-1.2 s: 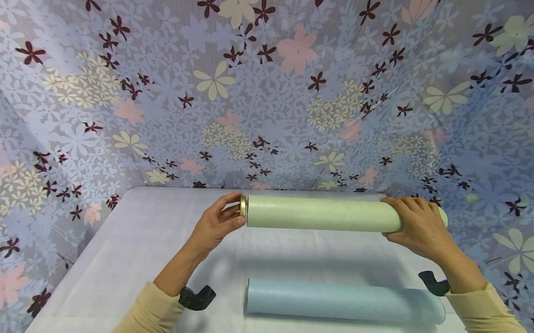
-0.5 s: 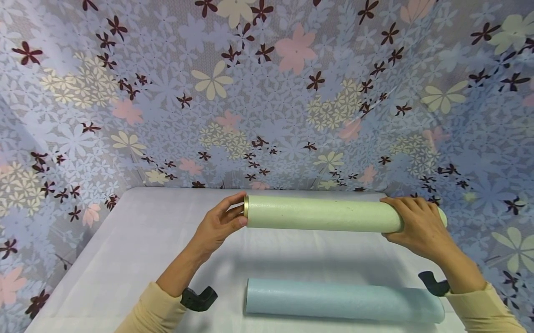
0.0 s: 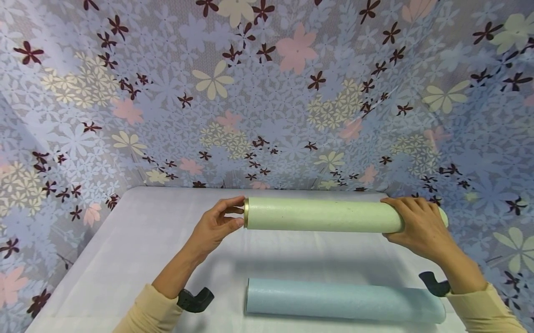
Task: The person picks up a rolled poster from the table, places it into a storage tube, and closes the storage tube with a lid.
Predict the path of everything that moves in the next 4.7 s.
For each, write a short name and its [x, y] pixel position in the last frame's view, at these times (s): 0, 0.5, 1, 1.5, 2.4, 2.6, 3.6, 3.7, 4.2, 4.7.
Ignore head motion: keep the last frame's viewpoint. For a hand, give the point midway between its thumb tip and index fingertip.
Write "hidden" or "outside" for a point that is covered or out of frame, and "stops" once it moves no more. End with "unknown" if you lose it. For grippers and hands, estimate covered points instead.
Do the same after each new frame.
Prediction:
light green storage tube: [345, 216] [344, 216] [344, 216] [345, 217] [343, 214] [344, 214] [341, 214] [340, 215] [337, 226] [332, 235]
left hand: [251, 209] [251, 210] [252, 210] [256, 210] [262, 204] [273, 210] [276, 214] [277, 215] [277, 222] [279, 230]
right hand: [389, 216] [388, 217] [387, 216] [388, 217] [387, 215] [387, 215] [383, 215] [383, 217] [379, 228] [373, 237]

